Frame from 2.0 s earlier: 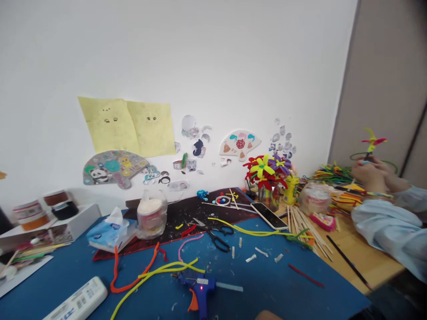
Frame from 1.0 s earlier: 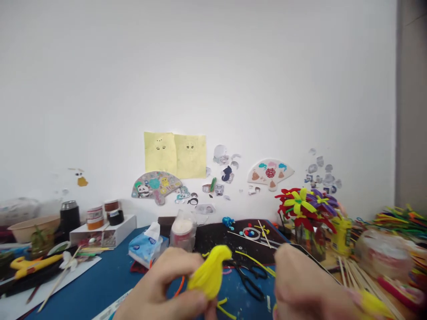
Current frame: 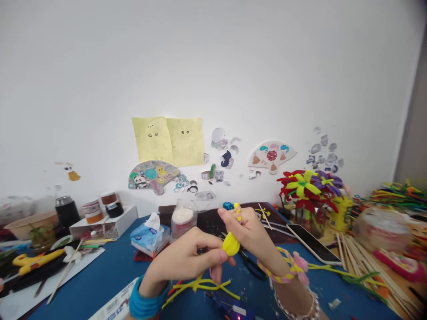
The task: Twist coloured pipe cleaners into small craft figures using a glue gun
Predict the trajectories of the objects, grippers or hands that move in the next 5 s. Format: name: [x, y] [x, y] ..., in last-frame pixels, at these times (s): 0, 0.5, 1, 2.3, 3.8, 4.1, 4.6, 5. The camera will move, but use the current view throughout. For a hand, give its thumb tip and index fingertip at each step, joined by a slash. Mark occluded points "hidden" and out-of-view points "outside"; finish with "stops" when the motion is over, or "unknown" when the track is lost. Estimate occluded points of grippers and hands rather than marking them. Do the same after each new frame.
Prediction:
yellow pipe cleaner bird figure: [231, 244] [234, 247] [224, 246] [256, 222] [234, 226] [238, 226] [235, 225] [232, 227]
jar of pipe cleaner flowers: [309, 201] [309, 201] [309, 201] [309, 201] [309, 201] [312, 193] [307, 191] [308, 192]
left hand: [229, 255]/[225, 276] [234, 263]/[234, 283] [202, 220]/[202, 237] [226, 269]/[227, 277] [229, 232]/[224, 240] [232, 234]/[228, 241] [229, 232]/[226, 238] [227, 233]/[223, 240]
right hand: [220, 212]/[241, 232] [221, 209]/[240, 232] [222, 210]/[240, 232] [258, 188]/[257, 214] [304, 197]/[301, 192] [300, 201]/[299, 200] [293, 200]/[292, 204] unknown

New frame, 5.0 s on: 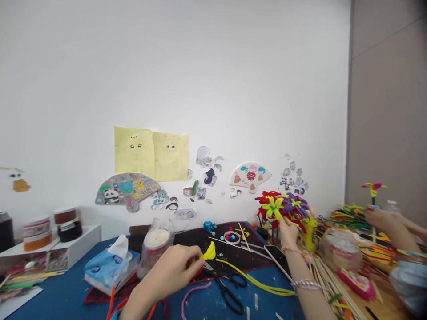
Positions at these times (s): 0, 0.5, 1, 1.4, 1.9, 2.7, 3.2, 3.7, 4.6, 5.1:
yellow pipe cleaner bird figure: [209, 253] [215, 257] [207, 237] [206, 238] [205, 238] [208, 242] [210, 244] [211, 246] [215, 249] [212, 247]
left hand: [204, 260]/[200, 269] [209, 263]/[205, 270] [203, 245]/[199, 253] [200, 248]/[196, 255] [201, 249]/[196, 257] [204, 250]/[199, 258] [206, 251]/[200, 261] [207, 254]/[202, 263] [210, 257]/[205, 267] [207, 256]/[202, 263]

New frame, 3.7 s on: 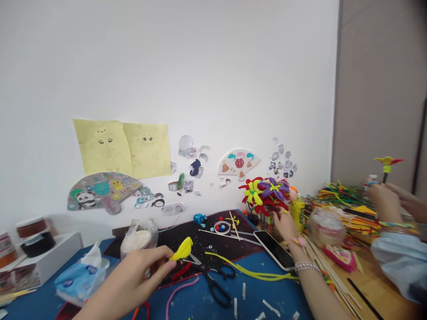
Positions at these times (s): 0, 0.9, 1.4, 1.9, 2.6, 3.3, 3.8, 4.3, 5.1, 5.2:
yellow pipe cleaner bird figure: [183, 250] [187, 253] [182, 252] [180, 253] [175, 249] [182, 255] [176, 273] [171, 273] [178, 255] [181, 265]
left hand: [176, 262]/[173, 271] [179, 265]/[176, 275] [173, 265]/[171, 272] [170, 268]/[168, 275] [164, 264]/[162, 272] [170, 270]/[167, 280] [167, 284]/[156, 304] [167, 277]/[158, 296] [166, 264]/[167, 277] [169, 272]/[170, 281]

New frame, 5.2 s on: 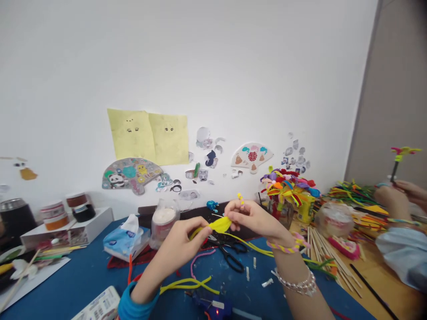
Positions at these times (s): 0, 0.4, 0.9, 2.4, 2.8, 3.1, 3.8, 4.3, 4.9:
yellow pipe cleaner bird figure: [220, 225] [217, 226] [213, 239] [218, 245] [212, 223] [207, 221] [216, 236] [221, 246] [221, 246]
left hand: [211, 229]/[210, 236] [215, 226]/[217, 240] [219, 245]/[223, 252] [221, 243]/[212, 282] [214, 231]/[206, 251] [209, 230]/[205, 236] [206, 282]/[204, 277] [202, 287]/[203, 282] [190, 247]/[190, 247]
right hand: [227, 214]/[228, 220] [221, 224]/[215, 218] [216, 226]/[209, 222] [227, 238]/[217, 238] [214, 220]/[217, 227] [206, 223]/[209, 227] [222, 240]/[230, 250] [225, 242]/[231, 247] [215, 231]/[220, 232]

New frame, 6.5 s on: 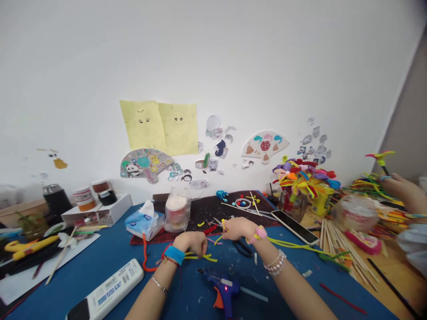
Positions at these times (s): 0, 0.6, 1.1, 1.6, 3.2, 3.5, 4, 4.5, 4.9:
pair of yellow pipe cleaners: [189, 256] [166, 239] [214, 232] [240, 288] [234, 287] [205, 236] [196, 223] [221, 215] [230, 217]
left hand: [198, 259]/[203, 256] [205, 228]/[206, 229] [212, 255]/[210, 240] outside outside [198, 250]/[196, 260] [179, 234]/[176, 239] [191, 247]/[188, 244] [185, 250]/[186, 253]
right hand: [223, 239]/[229, 237] [205, 228]/[209, 234] [223, 224]/[224, 229] [239, 265]/[234, 273] [231, 262]/[226, 274] [219, 225]/[216, 229] [226, 210]/[223, 211] [245, 204]/[244, 206] [253, 210]/[253, 214]

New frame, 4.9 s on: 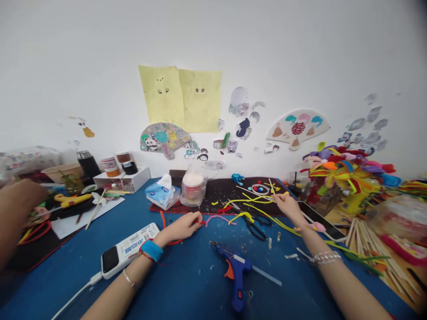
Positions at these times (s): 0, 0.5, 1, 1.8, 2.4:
orange pipe cleaner: [175, 242] [171, 205] [171, 212] [181, 223] [185, 223]
left hand: [200, 224]/[200, 226] [200, 226]/[202, 229] [201, 232]/[203, 234] [206, 234]/[209, 238] [206, 235]/[207, 238]
right hand: [274, 197]/[272, 201] [271, 205]/[271, 209] [264, 211]/[266, 214] [262, 214]/[264, 216] [263, 214]/[264, 216]

